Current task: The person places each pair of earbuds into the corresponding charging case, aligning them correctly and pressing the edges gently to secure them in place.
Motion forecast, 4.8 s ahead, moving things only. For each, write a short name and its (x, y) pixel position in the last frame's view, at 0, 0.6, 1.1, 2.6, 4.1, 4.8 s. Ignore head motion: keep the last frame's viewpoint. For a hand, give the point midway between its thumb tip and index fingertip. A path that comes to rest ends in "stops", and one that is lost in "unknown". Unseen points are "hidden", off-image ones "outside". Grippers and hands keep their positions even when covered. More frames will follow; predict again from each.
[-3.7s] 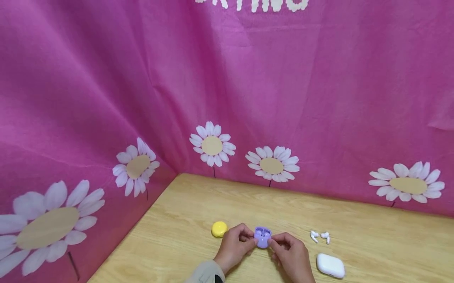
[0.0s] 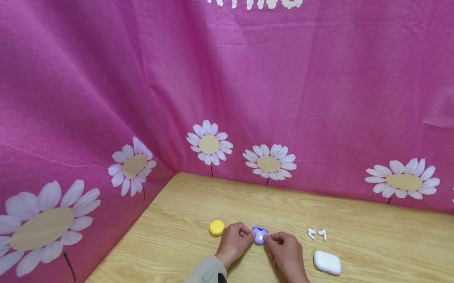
left hand: (254, 232) (254, 231) (254, 231) (254, 227) (311, 247) (318, 255)
right hand: (267, 233) (267, 234) (266, 233) (267, 231) (335, 240) (338, 253)

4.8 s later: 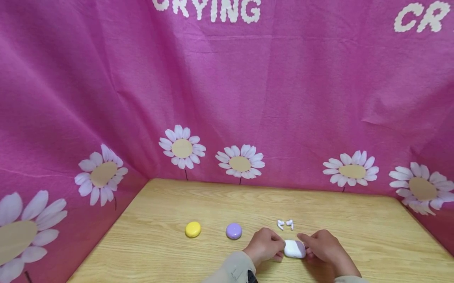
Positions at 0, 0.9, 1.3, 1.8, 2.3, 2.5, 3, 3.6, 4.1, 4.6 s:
white earbud charging case: (294, 249) (283, 237) (282, 233) (286, 234) (284, 237) stops
left hand: (285, 242) (276, 230) (276, 226) (280, 227) stops
right hand: (301, 238) (291, 232) (290, 227) (293, 229) (291, 231) stops

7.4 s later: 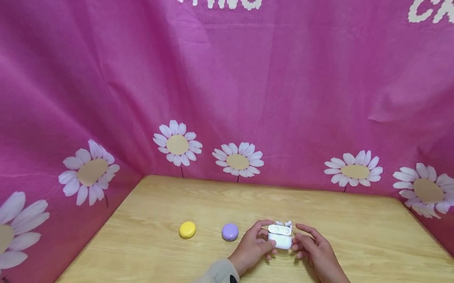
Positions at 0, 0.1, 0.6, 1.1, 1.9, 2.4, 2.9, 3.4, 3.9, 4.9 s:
white earbud: (288, 223) (288, 223) (288, 223) (288, 223) (288, 225) (288, 226) (290, 226) (298, 225) stops
right hand: (296, 224) (297, 224) (292, 220) (290, 220) (287, 222) (289, 225) (289, 224) (297, 221) stops

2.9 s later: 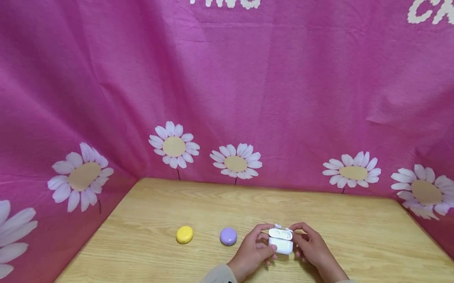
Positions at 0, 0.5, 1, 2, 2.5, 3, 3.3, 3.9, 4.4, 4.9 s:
white earbud: (289, 230) (298, 229) (298, 230) (297, 230) (293, 234) (290, 235) (289, 236) (288, 237) stops
right hand: (288, 227) (297, 224) (296, 224) (296, 226) (293, 231) (291, 231) (290, 232) (289, 233) stops

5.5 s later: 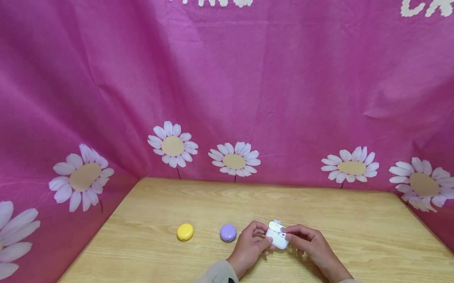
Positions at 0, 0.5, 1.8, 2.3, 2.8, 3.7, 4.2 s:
white earbud charging case: (277, 236) (278, 236) (277, 234) (276, 232) (277, 233) (287, 226) (288, 224)
white earbud: (282, 233) (282, 233) (281, 231) (280, 229) (282, 229) (292, 222) (294, 221)
left hand: (272, 230) (272, 230) (271, 229) (271, 228) (272, 230) (270, 226) (275, 213)
right hand: (285, 228) (286, 228) (289, 226) (286, 230) (283, 233) (291, 226) (293, 224)

